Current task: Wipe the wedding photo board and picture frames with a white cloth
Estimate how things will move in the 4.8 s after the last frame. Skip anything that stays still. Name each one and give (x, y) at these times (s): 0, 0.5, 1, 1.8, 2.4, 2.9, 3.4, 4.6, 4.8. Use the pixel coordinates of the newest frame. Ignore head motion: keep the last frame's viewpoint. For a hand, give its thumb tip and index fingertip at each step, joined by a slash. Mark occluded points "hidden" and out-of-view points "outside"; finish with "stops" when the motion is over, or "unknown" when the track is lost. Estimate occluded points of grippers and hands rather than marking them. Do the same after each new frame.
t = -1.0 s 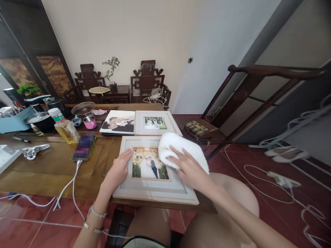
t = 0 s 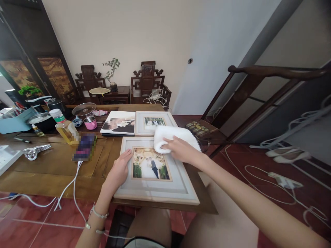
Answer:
white cloth: (176, 141) (193, 190) (174, 140) (177, 144) (190, 179) (176, 143) (195, 196) (170, 165) (170, 143)
right hand: (176, 150)/(161, 150) (206, 216)/(181, 221) (178, 152)/(161, 144) (180, 153)/(164, 148) (200, 199)/(171, 186) (180, 156)/(162, 147) (200, 224)/(172, 207) (173, 185)/(152, 173) (169, 157)/(154, 146)

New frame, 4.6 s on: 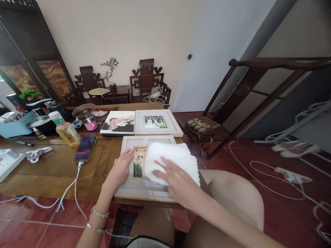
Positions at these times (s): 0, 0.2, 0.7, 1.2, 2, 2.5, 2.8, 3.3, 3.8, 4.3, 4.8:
white cloth: (171, 164) (170, 141) (174, 183) (166, 138) (166, 179) (163, 145) (173, 188) (156, 138) (161, 179) (148, 150) (166, 177)
left hand: (126, 163)/(136, 152) (127, 162)/(135, 151) (126, 162)/(134, 151) (129, 160)/(134, 151) (128, 160)/(135, 151) (127, 161)/(135, 152) (127, 162)/(134, 151) (125, 163)/(135, 151) (126, 161)/(135, 151) (128, 156)/(130, 145) (129, 159)/(134, 151)
right hand: (174, 184)/(152, 173) (169, 155)/(154, 145) (178, 208)/(150, 200) (165, 154)/(151, 145) (179, 201)/(150, 195) (164, 161)/(148, 155) (186, 219)/(154, 214) (158, 152)/(142, 148) (172, 201)/(144, 198) (144, 170)/(130, 160) (166, 203)/(145, 193)

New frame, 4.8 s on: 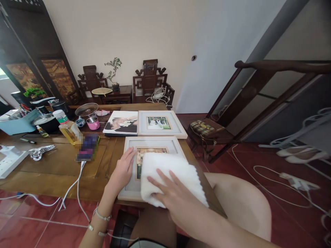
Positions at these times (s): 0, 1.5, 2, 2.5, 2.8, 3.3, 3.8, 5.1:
white cloth: (170, 180) (188, 149) (197, 168) (188, 154) (207, 189) (161, 183) (191, 193) (141, 136)
right hand: (171, 206)/(149, 195) (194, 163)/(173, 159) (209, 188)/(179, 178) (189, 169)/(170, 161) (207, 213)/(180, 203) (150, 210)/(142, 198) (172, 209)/(165, 200) (147, 147)/(133, 143)

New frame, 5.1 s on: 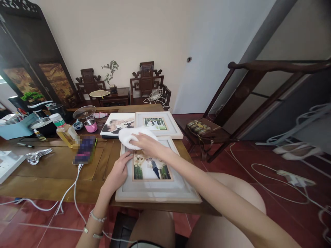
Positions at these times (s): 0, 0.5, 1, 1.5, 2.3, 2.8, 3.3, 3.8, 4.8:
white cloth: (138, 138) (175, 139) (193, 173) (179, 146) (171, 178) (168, 156) (159, 166) (158, 165) (147, 165)
left hand: (125, 164)/(134, 156) (125, 163)/(134, 155) (124, 164)/(134, 155) (124, 164)/(134, 155) (125, 165)/(134, 154) (125, 165)/(135, 154) (125, 165)/(134, 154) (125, 164)/(134, 155) (130, 160)/(129, 146)
right hand: (143, 148)/(129, 144) (177, 145)/(162, 147) (196, 192)/(172, 183) (182, 159)/(163, 150) (177, 199)/(153, 188) (168, 175)/(151, 166) (164, 185)/(142, 178) (159, 186)/(141, 180) (143, 187)/(129, 182)

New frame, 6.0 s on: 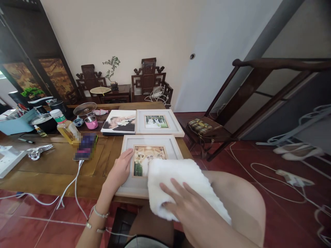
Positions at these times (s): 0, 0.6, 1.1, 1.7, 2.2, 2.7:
white cloth: (182, 190) (151, 146) (190, 175) (175, 159) (200, 179) (202, 190)
picture frame with golden-toned wedding photo: (153, 163) (152, 163) (152, 162) (150, 165) (125, 158) (148, 115)
left hand: (129, 161)/(135, 152) (127, 160)/(135, 152) (125, 158)/(128, 148) (127, 162)/(122, 155) (96, 160)/(97, 154) (125, 110)/(129, 112)
right hand: (175, 218)/(158, 207) (150, 162)/(137, 154) (205, 201)/(176, 194) (188, 183)/(167, 175) (214, 205)/(203, 211) (199, 121)/(185, 127)

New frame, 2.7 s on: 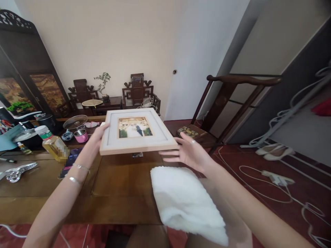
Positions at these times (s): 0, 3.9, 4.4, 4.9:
white cloth: (186, 202) (181, 192) (196, 179) (182, 165)
picture frame with golden-toned wedding photo: (135, 128) (143, 131) stops
picture frame with green garden wedding photo: hidden (121, 177) (126, 177) (138, 177)
left hand: (112, 124)/(117, 125) (91, 206)/(90, 195) (100, 209)/(97, 209) (118, 211)/(116, 204)
right hand: (178, 133)/(168, 139) (188, 217)/(168, 195) (207, 171)/(211, 166) (198, 176)/(192, 180)

